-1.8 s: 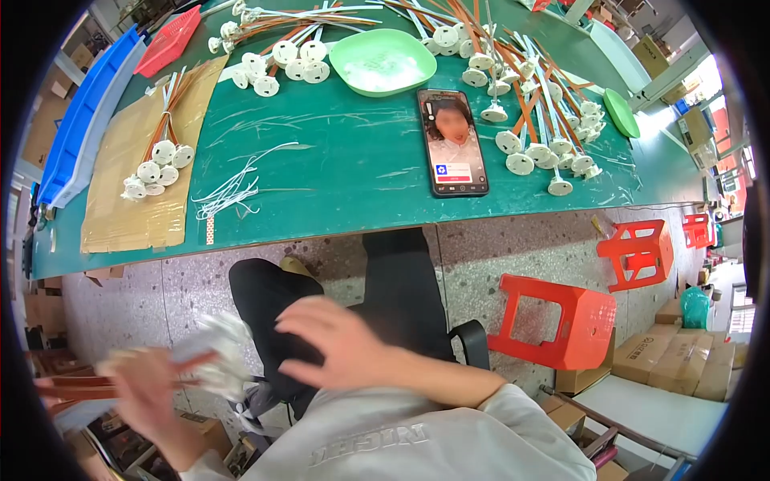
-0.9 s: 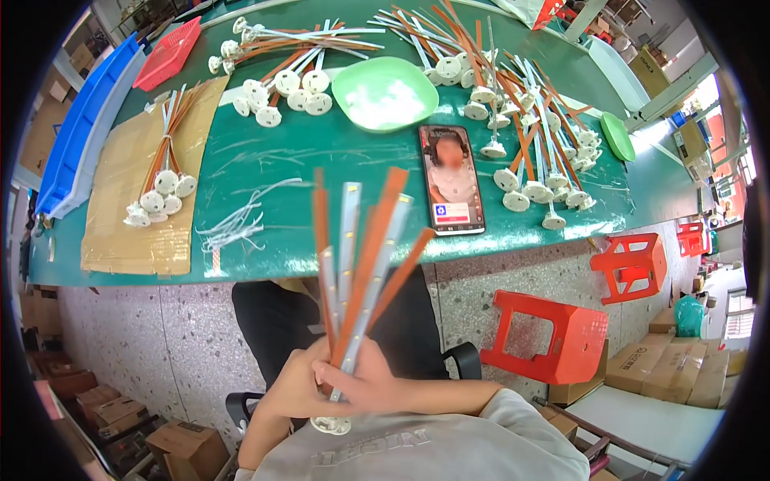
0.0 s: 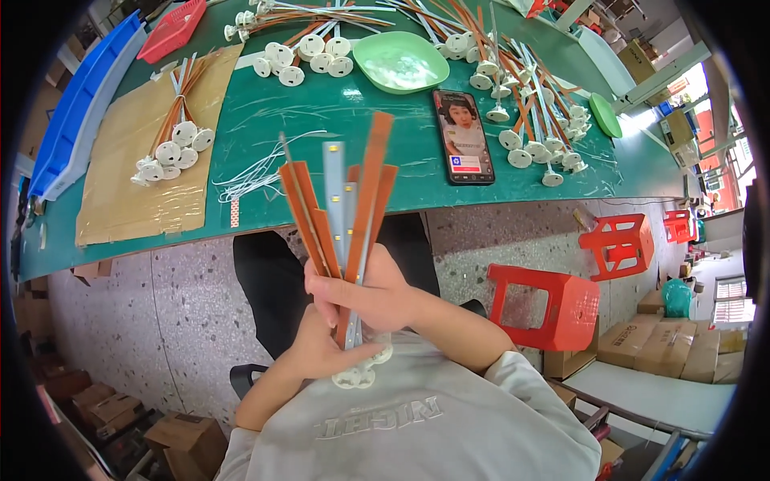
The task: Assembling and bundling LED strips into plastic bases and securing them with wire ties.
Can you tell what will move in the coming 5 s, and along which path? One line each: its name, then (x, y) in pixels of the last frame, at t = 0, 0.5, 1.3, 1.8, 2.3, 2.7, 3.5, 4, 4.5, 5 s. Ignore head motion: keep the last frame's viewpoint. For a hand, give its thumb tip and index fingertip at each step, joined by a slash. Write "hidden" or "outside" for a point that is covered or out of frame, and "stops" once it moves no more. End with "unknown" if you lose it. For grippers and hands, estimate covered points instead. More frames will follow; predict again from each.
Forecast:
bundle of LED strips with white bases: (344, 259) (352, 263) (253, 285) (221, 286) (248, 299) (260, 300) (273, 287) (329, 257) (330, 264) (342, 264)
white wire tie: hidden hidden hidden hidden hidden (263, 156) (280, 141) (324, 275) (323, 293) (326, 291)
left hand: (378, 342)/(369, 308) (347, 310)/(362, 300) (282, 307)/(289, 276) (228, 304)/(255, 307) (254, 318)/(277, 324) (267, 316)/(287, 322) (278, 302)/(296, 314) (320, 291)/(355, 297) (323, 295)/(353, 282) (336, 286)/(357, 280)
right hand: (309, 281)/(313, 281) (316, 284)/(316, 277) (236, 300)/(238, 275) (295, 169)/(288, 156) (297, 157)/(289, 157) (298, 140)/(298, 137) (322, 144)/(322, 139) (369, 274)/(368, 269) (365, 291)/(363, 283) (371, 312)/(354, 297)

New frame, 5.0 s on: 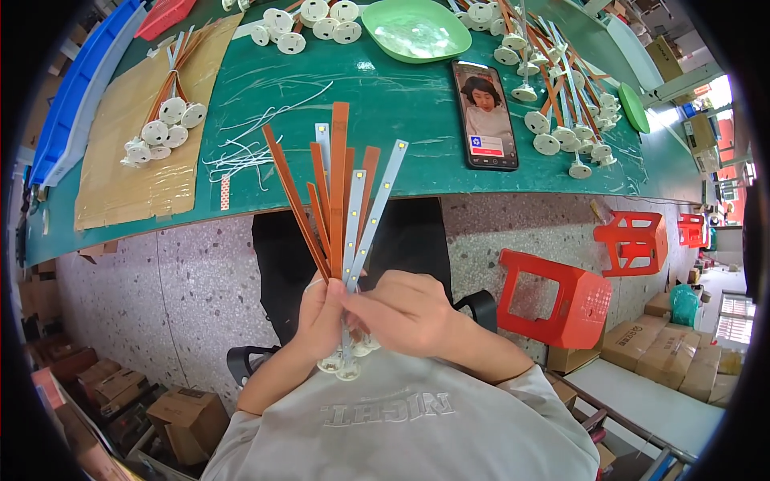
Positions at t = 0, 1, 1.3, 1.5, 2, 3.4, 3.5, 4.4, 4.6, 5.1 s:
bundle of LED strips with white bases: (340, 250) (345, 252) (354, 252) (353, 265) (338, 269) (360, 254) (363, 258) (358, 260) (357, 270) (349, 267)
white wire tie: (320, 283) (343, 291) (349, 293) (348, 305) (343, 297) (362, 291) (367, 297) (360, 301) hidden hidden
left hand: (332, 276)/(357, 268) (355, 302)/(363, 277) (365, 306)/(372, 272) (372, 329)/(385, 299) (357, 304)/(366, 287) (348, 274)/(377, 297) (348, 279)/(380, 297) (347, 286)/(373, 301) (351, 292)/(363, 298) (345, 287)/(354, 301)
right hand: (369, 307)/(349, 292) (361, 308)/(350, 295) (370, 303)/(359, 285) (379, 318)/(364, 307) (374, 304)/(364, 292) (399, 299)/(386, 283) (402, 298)/(391, 285) (392, 298)/(394, 292) (382, 306)/(387, 299) (360, 302)/(375, 304)

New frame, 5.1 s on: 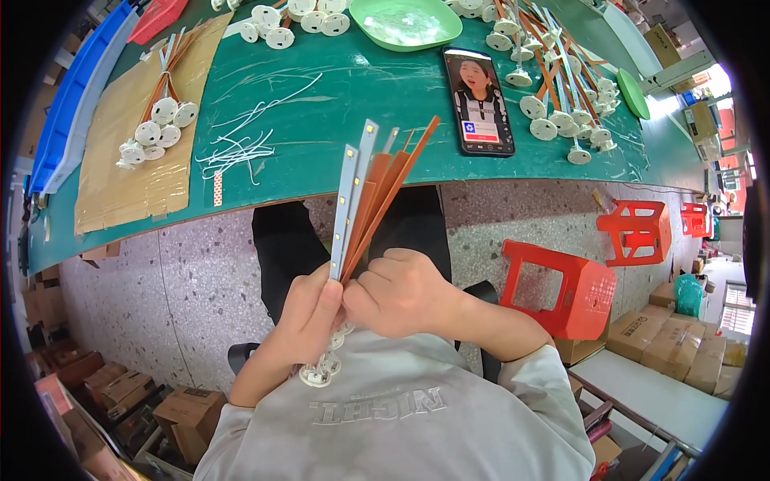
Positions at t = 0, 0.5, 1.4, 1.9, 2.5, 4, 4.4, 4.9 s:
bundle of LED strips with white bases: (344, 259) (360, 274) (342, 267) (350, 275) (340, 279) (253, 306) (59, 184) (117, 129)
left hand: (339, 279)/(350, 293) (360, 295)/(348, 286) (340, 287)/(331, 286) (352, 296)/(342, 286) (341, 298)/(338, 289) (293, 307)/(291, 270) (63, 163)/(64, 140) (118, 123)/(115, 124)
right hand: (356, 295)/(371, 296) (359, 295)/(364, 316) (351, 295)/(347, 284) (355, 294)/(351, 299) (352, 296)/(351, 287) (293, 308)/(314, 274) (351, 139)/(363, 135) (341, 147)/(356, 144)

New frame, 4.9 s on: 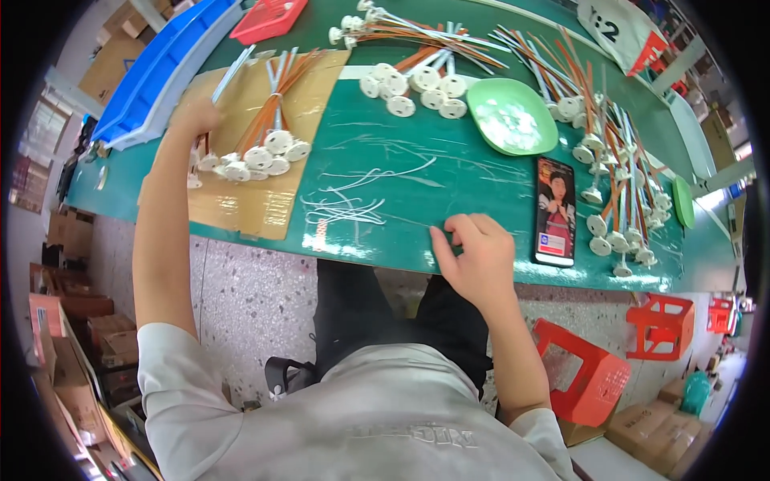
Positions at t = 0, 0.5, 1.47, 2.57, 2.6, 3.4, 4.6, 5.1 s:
bundle of LED strips with white bases: (411, 32) (411, 32) (431, 24) (368, 203) (368, 222) (446, 302) (356, 295) (298, 299)
left hand: (213, 114)/(208, 113) (267, 56)/(255, 36) (411, 28)/(419, 24) (408, 190)/(413, 199) (418, 225)/(422, 235) (425, 344)/(436, 354) (355, 334)/(377, 344) (297, 328)/(326, 338)
right hand: (441, 231)/(454, 233) (442, 233)/(454, 237) (443, 235)/(457, 240) (488, 269)/(495, 254) (489, 277)/(498, 252) (426, 300)/(429, 322) (404, 294)/(399, 264) (392, 221)/(389, 211)

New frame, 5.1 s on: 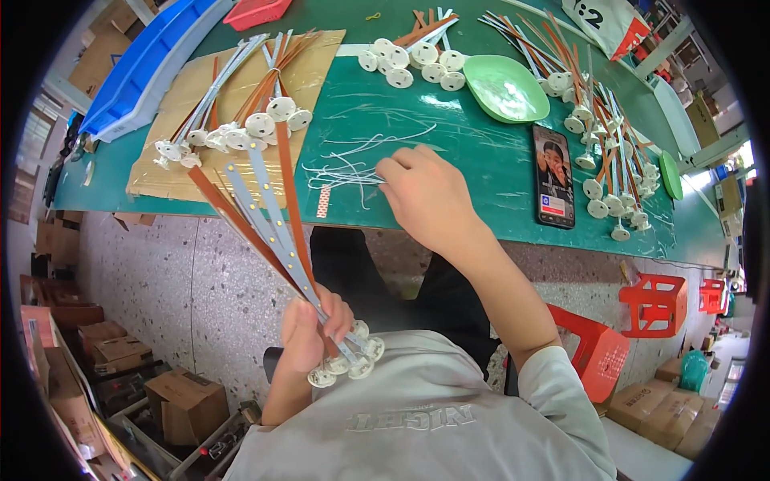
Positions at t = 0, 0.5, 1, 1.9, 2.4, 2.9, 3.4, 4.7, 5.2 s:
bundle of LED strips with white bases: (298, 274) (324, 262) (329, 265) (393, 257) (441, 274) (435, 285) (410, 283) (443, 268) (436, 278)
white wire tie: hidden (385, 172) (381, 162) (426, 245) (426, 298) (414, 311) (412, 314) (449, 287) (433, 306)
left hand: (300, 301)/(331, 312) (322, 287)/(347, 302) (333, 290)/(353, 302) (389, 294)/(405, 313) (438, 308)/(449, 308) (426, 329)/(446, 316) (401, 292)/(415, 287) (432, 286)/(443, 285) (422, 294)/(447, 306)
right hand: (392, 187)/(390, 176) (427, 156)/(431, 152) (417, 155)/(430, 147) (446, 231)/(448, 230) (472, 303)/(474, 297) (438, 338)/(424, 319) (416, 316)/(416, 310) (442, 299)/(462, 267) (443, 305)/(442, 302)

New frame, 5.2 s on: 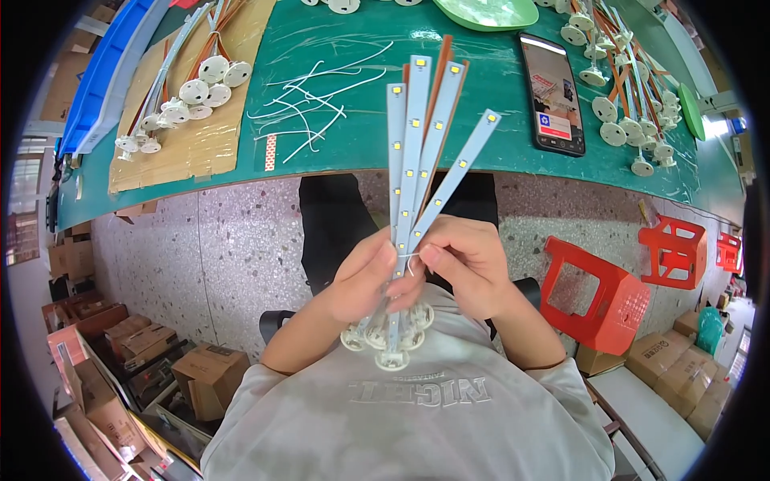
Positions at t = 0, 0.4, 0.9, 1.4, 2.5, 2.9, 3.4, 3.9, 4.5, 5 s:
bundle of LED strips with white bases: (407, 222) (403, 210) (403, 214) (399, 205) (400, 215) (402, 228) (399, 225) (409, 242) (412, 246) (433, 278)
white wire tie: (409, 257) (411, 233) (402, 237) (397, 230) (389, 240) (386, 243) (386, 247) (391, 257) (393, 261) (407, 283)
left hand: (385, 246)/(425, 257) (383, 220)/(416, 234) (387, 221)/(414, 232) (389, 229)/(403, 226) (394, 238)/(399, 237) (394, 247)/(396, 239) (393, 245)/(398, 243) (402, 261)/(400, 246) (403, 267)/(404, 256) (418, 294)/(415, 268)
right hand: (420, 256)/(419, 252) (431, 234)/(436, 225) (423, 246)/(422, 232) (408, 239)/(413, 235) (410, 243)/(412, 237) (409, 238)/(400, 241) (411, 250)/(410, 240) (412, 252)/(403, 263) (422, 270)/(419, 255) (441, 282)/(419, 290)

